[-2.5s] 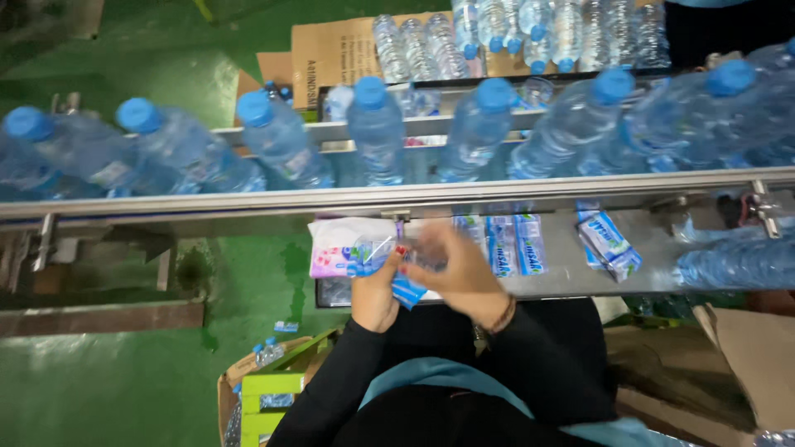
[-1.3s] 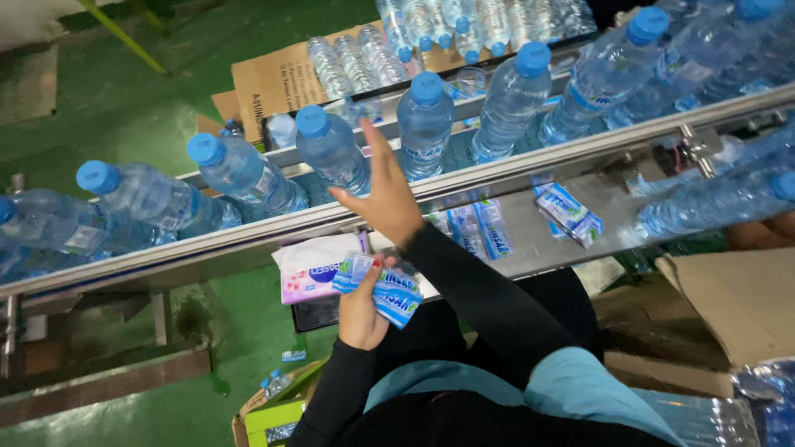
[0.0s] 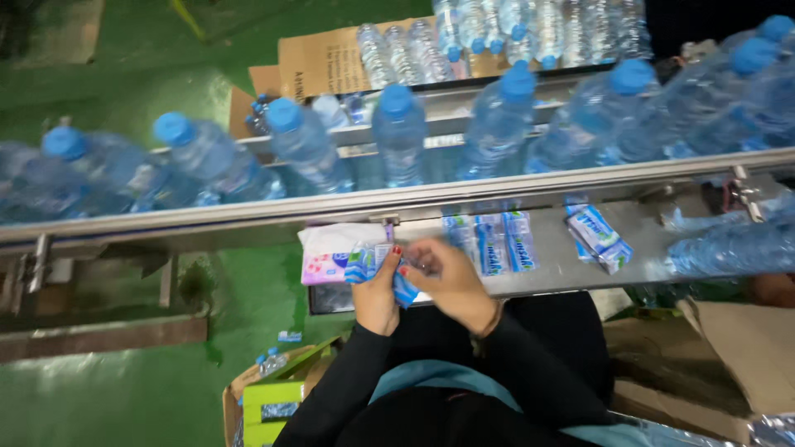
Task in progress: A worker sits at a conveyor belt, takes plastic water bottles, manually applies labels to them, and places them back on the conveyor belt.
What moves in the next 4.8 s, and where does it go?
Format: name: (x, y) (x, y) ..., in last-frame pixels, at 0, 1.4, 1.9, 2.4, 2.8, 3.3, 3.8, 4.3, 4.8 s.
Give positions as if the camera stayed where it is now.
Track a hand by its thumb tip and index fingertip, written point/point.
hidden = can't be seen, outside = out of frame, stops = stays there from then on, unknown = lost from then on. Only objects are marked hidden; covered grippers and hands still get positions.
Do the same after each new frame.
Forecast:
stack of blue bottle labels: (380, 272) (488, 271) (477, 277) (480, 285) (474, 284) (494, 279) (437, 282) (415, 272) (412, 269)
blue sleeve label: hidden (594, 233) (666, 71) (550, 134) (492, 145) hidden hidden hidden hidden
blue sleeve label: hidden hidden hidden hidden hidden (513, 273) (493, 257) (492, 115) (418, 148)
left hand: (402, 257)/(389, 248) (488, 251)/(498, 254) (481, 255)/(481, 251) (495, 261)/(486, 255) (478, 257)/(481, 255) (519, 295)/(505, 269) (454, 256)/(456, 250) (419, 254)/(423, 245) (421, 254)/(422, 246)
right hand: (400, 277)/(408, 260) (652, 252)/(635, 246) (665, 92)/(677, 103) (545, 126)/(624, 74) (514, 185)/(594, 143) (543, 240)/(561, 229) (545, 270)/(548, 262) (482, 133)/(531, 101) (405, 166)/(454, 100)

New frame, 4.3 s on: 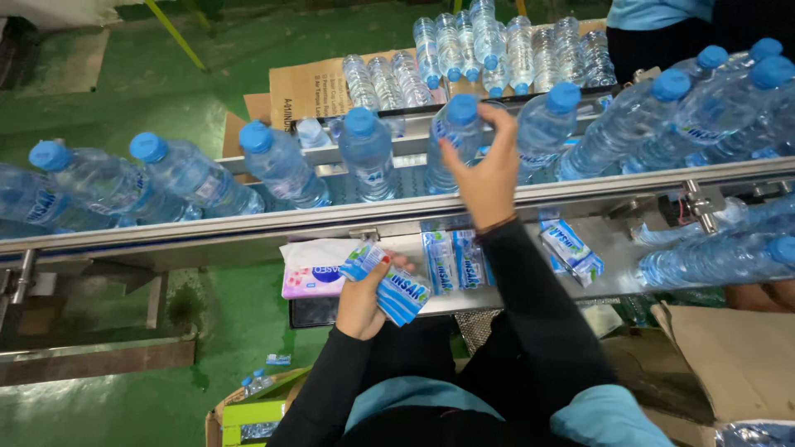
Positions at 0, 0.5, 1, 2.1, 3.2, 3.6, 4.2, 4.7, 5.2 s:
stack of blue bottle labels: (388, 283) (385, 281) (394, 278) (393, 271) (402, 278) (415, 285) (403, 284) (421, 288) (415, 287)
blue sleeve label: (456, 134) (390, 165) (332, 175) hidden hidden hidden hidden hidden hidden
blue sleeve label: hidden hidden hidden hidden (414, 277) (538, 117) (449, 166) hidden hidden
blue sleeve label: hidden hidden hidden hidden hidden hidden (418, 281) (576, 114) (499, 158)
left hand: (391, 266)/(396, 257) (393, 266)/(395, 259) (406, 263)/(401, 259) (405, 250)/(400, 257) (403, 267)/(404, 261) (414, 271)/(425, 263) (410, 271)/(412, 268) (423, 275)/(427, 262) (427, 267)/(418, 260)
right hand: (443, 150)/(484, 120) (374, 181)/(415, 120) (423, 272)/(420, 272) (422, 261)/(419, 260) (436, 284)/(432, 280) (542, 127)/(549, 145) (438, 288)/(436, 289) (579, 118)/(583, 134) (436, 293)/(456, 270)

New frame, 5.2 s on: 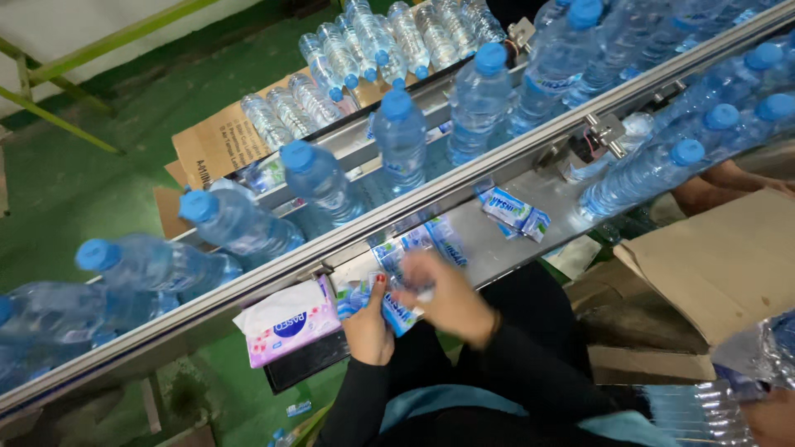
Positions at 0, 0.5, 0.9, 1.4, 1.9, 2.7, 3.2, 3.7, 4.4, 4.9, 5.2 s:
stack of blue bottle labels: (378, 304) (400, 300) (391, 296) (410, 299) (402, 301) (417, 299) (404, 301) (405, 302) (409, 318) (401, 325) (395, 325)
blue sleeve label: hidden (655, 48) (521, 95) (468, 134) hidden hidden hidden hidden hidden hidden hidden
blue sleeve label: hidden hidden hidden (482, 233) outside hidden hidden hidden hidden hidden hidden
blue sleeve label: hidden hidden hidden hidden hidden (440, 276) outside hidden hidden hidden hidden
blue sleeve label: hidden hidden hidden hidden hidden hidden hidden hidden (422, 322) (447, 280) (566, 165)
left hand: (382, 281)/(372, 276) (399, 284)/(405, 270) (393, 282)/(394, 275) (410, 279)/(406, 267) (400, 280)/(400, 269) (414, 281)/(417, 275) (400, 284)/(403, 276) (410, 290)/(400, 278) (422, 298)/(401, 298) (404, 300)/(403, 298) (394, 303)/(397, 299)
right hand: (393, 307)/(405, 276) (676, 58)/(662, 62) (501, 107)/(582, 58) (516, 229)/(500, 234) outside (461, 270)/(456, 269) outside (574, 200)/(588, 182) (425, 322)/(428, 311) (460, 287)/(460, 281) (587, 172)/(578, 178)

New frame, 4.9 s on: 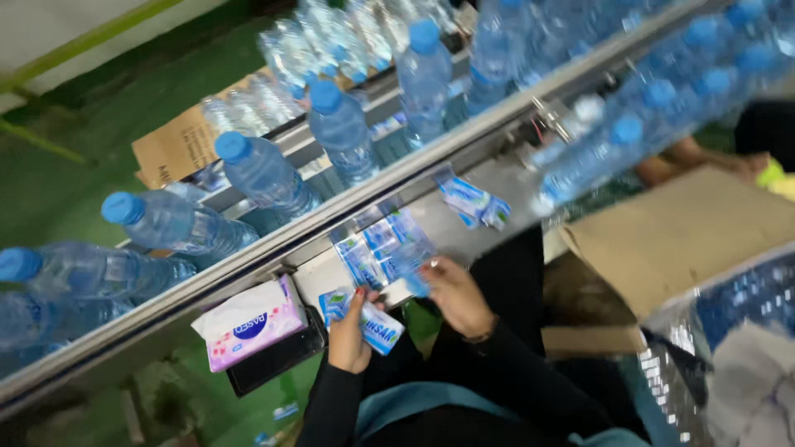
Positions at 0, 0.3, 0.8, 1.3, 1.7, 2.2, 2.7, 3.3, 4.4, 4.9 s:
stack of blue bottle labels: (365, 320) (360, 321) (359, 323) (382, 316) (384, 314) (384, 320) (372, 322) (388, 319) (375, 320) (359, 325)
blue sleeve label: (410, 273) (513, 152) (482, 52) (420, 108) hidden hidden hidden hidden hidden hidden
blue sleeve label: hidden hidden hidden hidden (399, 311) (502, 146) (428, 90) hidden hidden hidden
blue sleeve label: hidden hidden hidden hidden hidden hidden hidden hidden (384, 316) (350, 144)
left hand: (366, 296)/(367, 294) (358, 299)/(362, 295) (356, 302)/(361, 295) (376, 303)/(382, 291) (390, 297)/(384, 288) (378, 306)/(386, 293) (370, 304)/(377, 300) (385, 299)/(384, 288) (370, 303)/(372, 301) (361, 312)/(367, 318)
right hand: (423, 279)/(423, 273) (532, 157)/(526, 165) (464, 64)/(513, 19) (423, 139)/(480, 72) (403, 318)/(407, 311) (524, 148)/(511, 155) (420, 105)/(473, 52) (420, 297)/(416, 293) (381, 326)/(379, 299) (338, 162)/(376, 96)

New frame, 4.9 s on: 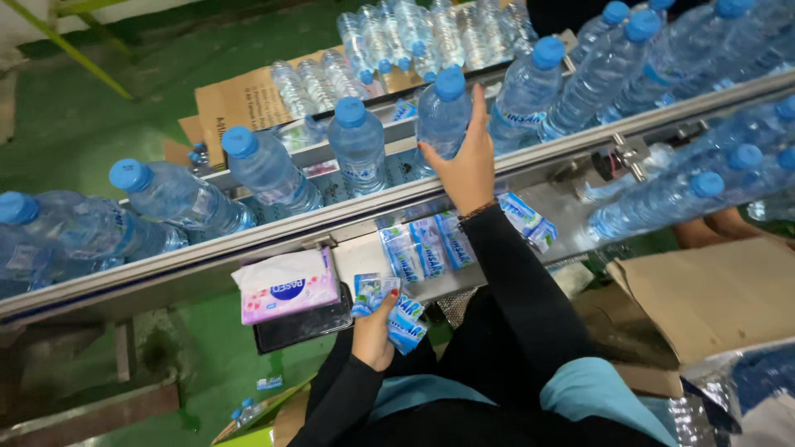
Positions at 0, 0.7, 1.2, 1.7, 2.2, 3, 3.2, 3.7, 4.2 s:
stack of blue bottle labels: (390, 312) (394, 298) (385, 298) (371, 300) (383, 289) (368, 303) (374, 295) (385, 300) (378, 302)
blue sleeve label: hidden (412, 282) (489, 71) hidden hidden hidden hidden hidden hidden
blue sleeve label: hidden hidden hidden hidden (399, 284) (415, 153) hidden hidden hidden
blue sleeve label: hidden hidden hidden hidden hidden hidden (389, 284) (486, 78) (441, 117)
left hand: (397, 299)/(397, 307) (399, 286)/(398, 292) (382, 287)/(386, 276) (373, 287)/(370, 279) (387, 280)/(381, 265) (366, 289)/(363, 279) (378, 284)/(377, 277) (383, 286)/(388, 277) (378, 286)/(381, 284)
right hand: (424, 149)/(483, 94) (426, 290)/(428, 264) (505, 99)/(507, 90) (396, 262)/(404, 251) (410, 282)/(414, 291) (416, 188)/(473, 148) (403, 289)/(400, 281) (521, 87)/(531, 81) (472, 135)/(471, 139)

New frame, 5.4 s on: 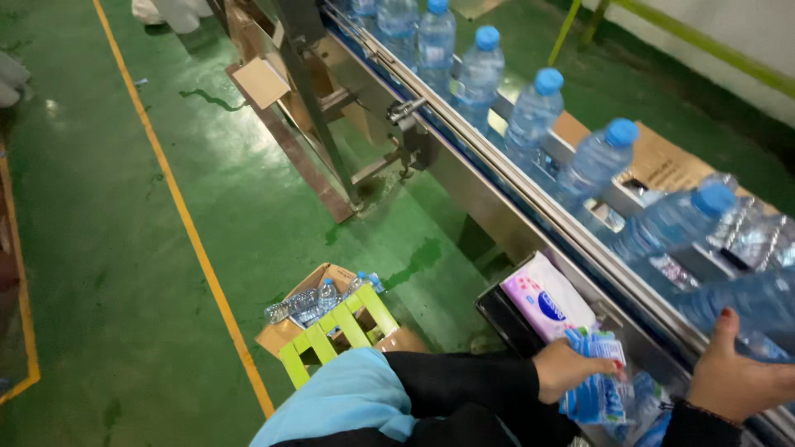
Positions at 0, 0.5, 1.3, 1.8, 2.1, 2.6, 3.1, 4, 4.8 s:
stack of blue bottle labels: (594, 376) (585, 359) (577, 360) (573, 353) (595, 361) (594, 357) (603, 348) (572, 340) (590, 361)
blue sleeve label: hidden (605, 382) (669, 398) outside outside outside hidden hidden hidden
blue sleeve label: hidden hidden hidden hidden hidden hidden (648, 367) outside hidden
left hand: (620, 367)/(577, 353) (613, 368)/(608, 356) (604, 347)/(600, 354) (589, 336)/(591, 333) (608, 343)/(615, 349) (604, 350)/(602, 339) (623, 358)/(622, 348) (588, 330)/(593, 326) (608, 351)/(615, 350)

